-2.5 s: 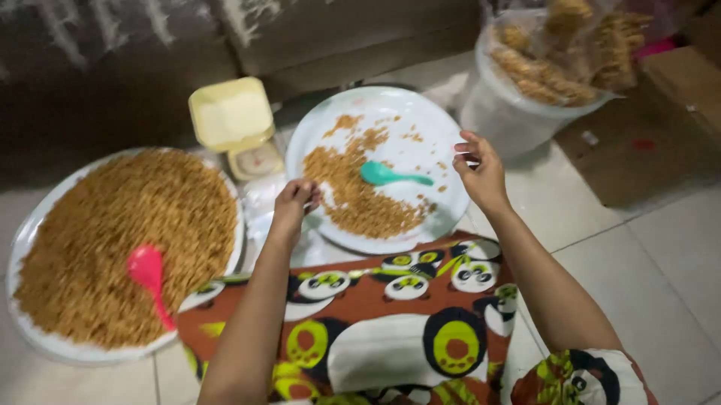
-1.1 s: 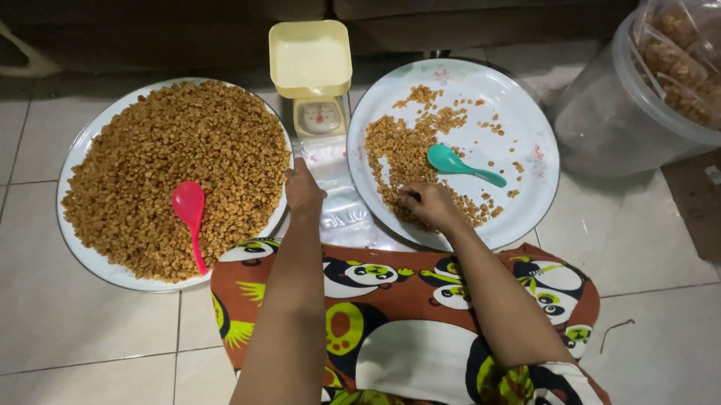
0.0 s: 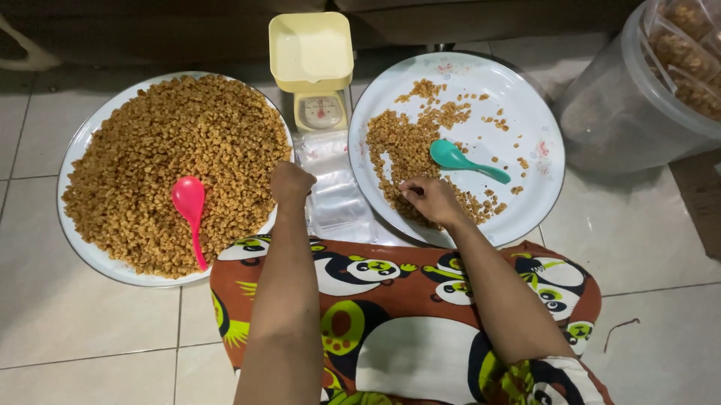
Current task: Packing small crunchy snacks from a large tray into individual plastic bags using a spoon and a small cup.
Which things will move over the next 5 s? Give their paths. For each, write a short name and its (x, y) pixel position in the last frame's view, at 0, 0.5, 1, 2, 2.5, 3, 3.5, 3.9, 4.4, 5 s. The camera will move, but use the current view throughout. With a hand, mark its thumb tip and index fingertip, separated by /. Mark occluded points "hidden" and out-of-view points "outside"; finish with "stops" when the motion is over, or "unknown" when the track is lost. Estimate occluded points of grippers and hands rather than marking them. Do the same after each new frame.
clear plastic zip bag: hidden (322, 178) (332, 179) (357, 182) (380, 193) (401, 166) (413, 156) (423, 131) stops
left hand: (307, 184)/(303, 182) (299, 175)/(298, 165) (314, 165)/(315, 156) (301, 171)/(305, 165) (394, 172)/(393, 158) (400, 131)/(401, 129) (412, 120)/(413, 118) (444, 132)/(431, 114) (429, 128)/(419, 119) (428, 129)/(421, 120)
right hand: (403, 194)/(400, 189) (403, 193)/(400, 187) (381, 202)/(374, 183) (403, 177)/(401, 158) (408, 169)/(409, 153) (431, 155)/(421, 148) (443, 140)/(434, 138) (442, 134)/(439, 129) (433, 138)/(431, 132) (433, 138)/(432, 130)

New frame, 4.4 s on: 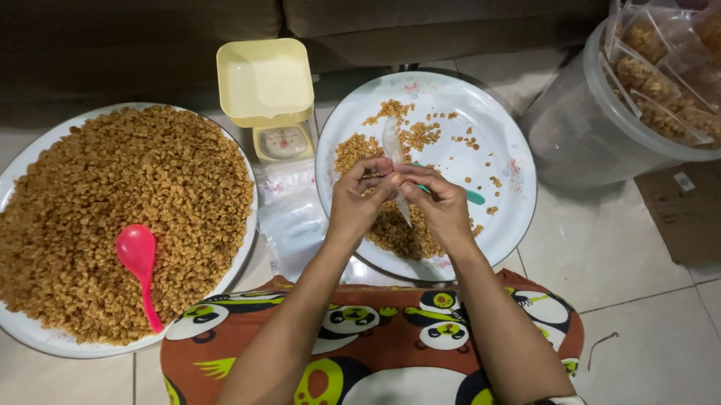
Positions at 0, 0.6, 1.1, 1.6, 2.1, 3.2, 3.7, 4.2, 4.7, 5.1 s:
teal plastic spoon: (464, 192) (464, 192) (464, 192) (464, 192) (464, 192) (464, 192) (464, 192) (429, 173) (412, 76) (401, 129)
clear plastic zip bag: (395, 171) (393, 172) (385, 173) (390, 180) (399, 176) (407, 200) (383, 180) (367, 170) (366, 164) (361, 162)
left hand: (398, 173)/(387, 161) (397, 174)/(389, 162) (395, 189)/(391, 190) (405, 186)/(402, 195) (387, 187)/(383, 187) (414, 246)/(406, 159) (390, 213)/(375, 163) (384, 199)/(354, 155) (392, 184)/(352, 146) (388, 178)/(347, 143)
right hand: (402, 184)/(400, 177) (402, 184)/(401, 174) (393, 195)/(397, 188) (404, 189)/(404, 191) (423, 177)/(425, 179) (406, 210)/(403, 181) (454, 167)/(446, 145) (463, 195)/(456, 183) (438, 112)/(432, 101) (442, 155)/(430, 154)

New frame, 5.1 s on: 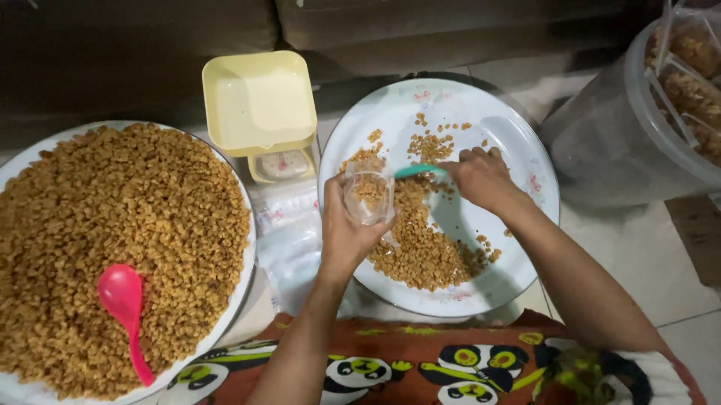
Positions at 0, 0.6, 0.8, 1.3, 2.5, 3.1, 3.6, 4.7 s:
teal plastic spoon: (421, 170) (383, 180) (428, 206) (472, 219) (482, 186) (459, 192) (483, 187) (510, 193)
clear plastic zip bag: (370, 196) (364, 193) (370, 195) (379, 210) (409, 197) (405, 193) (388, 186) (413, 196)
left hand: (402, 215)/(353, 173) (397, 210)/(348, 172) (397, 215)/(353, 175) (391, 234)/(366, 190) (416, 229)/(396, 181) (423, 222)/(389, 173) (392, 213)/(374, 169) (431, 232)/(400, 179)
right hand: (455, 174)/(442, 172) (411, 178)/(400, 174) (461, 205)/(450, 202) (493, 218)/(490, 217) (519, 200)/(506, 190) (479, 223)/(480, 206) (494, 201)/(494, 197) (534, 205)/(519, 197)

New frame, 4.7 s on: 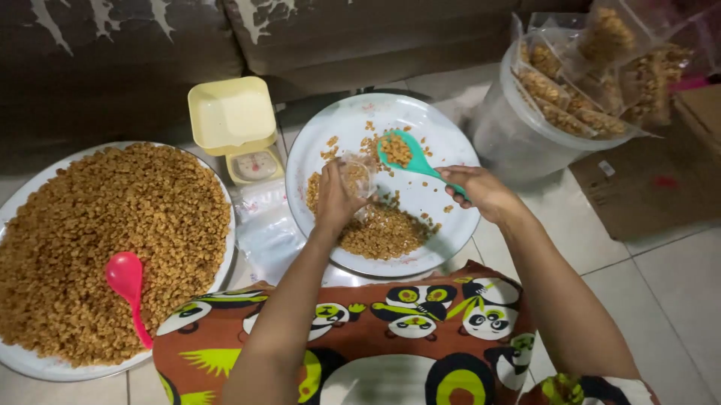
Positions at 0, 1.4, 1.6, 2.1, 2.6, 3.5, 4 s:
teal plastic spoon: (412, 159) (389, 230) (384, 222) (398, 174) (385, 167) (382, 181) (385, 183)
clear plastic zip bag: (357, 178) (344, 201) (342, 193) (347, 183) (363, 179) (337, 180) (341, 175)
left hand: (374, 205)/(346, 165) (361, 216)/(332, 187) (367, 214)/(331, 178) (365, 205)/(337, 167) (381, 205)/(353, 165) (354, 200)/(325, 165) (365, 200)/(330, 160)
right hand: (444, 174)/(438, 172) (403, 231)/(402, 233) (400, 228)/(395, 229) (430, 189)/(425, 188) (411, 187)/(407, 177) (401, 190)/(400, 186) (409, 195)/(406, 195)

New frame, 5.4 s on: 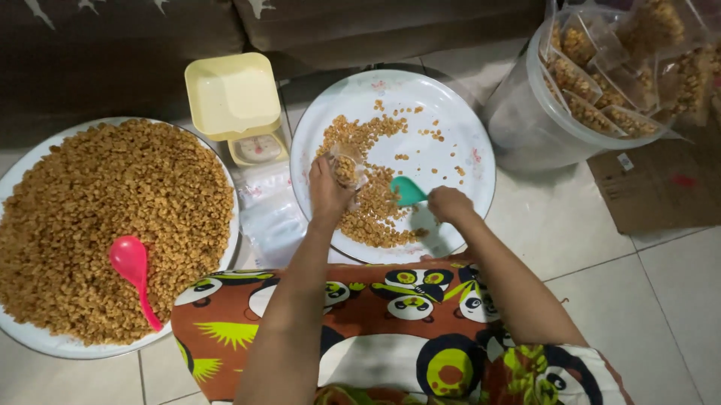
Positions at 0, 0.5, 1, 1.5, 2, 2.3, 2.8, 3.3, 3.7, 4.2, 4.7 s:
teal plastic spoon: (412, 194) (391, 182) (411, 152) (426, 158) (424, 207) (402, 216) stops
clear plastic zip bag: (346, 170) (348, 164) (371, 161) (364, 163) (365, 168) (376, 171) (383, 164) (378, 158) (384, 148) (393, 136) (408, 122)
left hand: (357, 192)/(331, 155) (369, 188)/(338, 147) (388, 188)/(355, 146) (386, 184)/(349, 147) (393, 195)/(350, 155) (398, 194)/(362, 161) (368, 166)/(370, 164) (360, 148)/(362, 148) (369, 138)/(366, 132) (339, 150)/(333, 141) (362, 158)/(359, 155)
right hand: (433, 207)/(433, 207) (411, 196)/(409, 194) (444, 166)/(437, 161) (449, 174)/(450, 164) (454, 208)/(451, 201) (393, 189)/(395, 180) (408, 164)/(407, 158) (420, 152)/(418, 146) (413, 154)/(411, 150) (431, 131)/(427, 130) (438, 124)/(433, 122)

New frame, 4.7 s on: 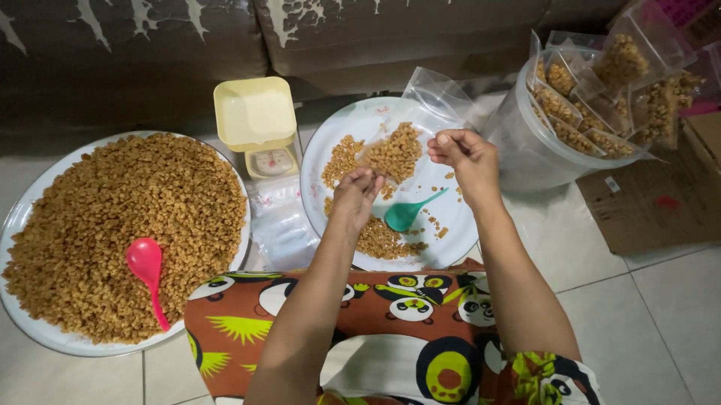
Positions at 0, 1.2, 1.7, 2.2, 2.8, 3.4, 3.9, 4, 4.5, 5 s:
teal plastic spoon: (410, 211) (410, 211) (410, 211) (410, 211) (410, 211) (410, 211) (410, 211) (410, 211) (410, 211) (413, 189)
clear plastic zip bag: (412, 137) (397, 143) (410, 133) (408, 132) (395, 138) (391, 144) (388, 157) (382, 160) (348, 167) (331, 176)
left hand: (370, 171)/(367, 168) (361, 174)/(362, 172) (368, 172)/(366, 166) (366, 169)/(366, 168) (367, 178)/(363, 173) (366, 183)/(366, 183) (384, 191)/(345, 164) (399, 189)/(344, 141) (376, 183)/(335, 151) (359, 183)/(320, 163)
right hand: (440, 137)/(435, 136) (426, 152)/(422, 150) (439, 140)/(432, 139) (438, 141)/(431, 140) (427, 151)/(421, 149) (408, 173)/(405, 169) (402, 187)/(399, 184) (403, 196)/(403, 198) (415, 200)/(405, 188) (443, 202)/(441, 196)

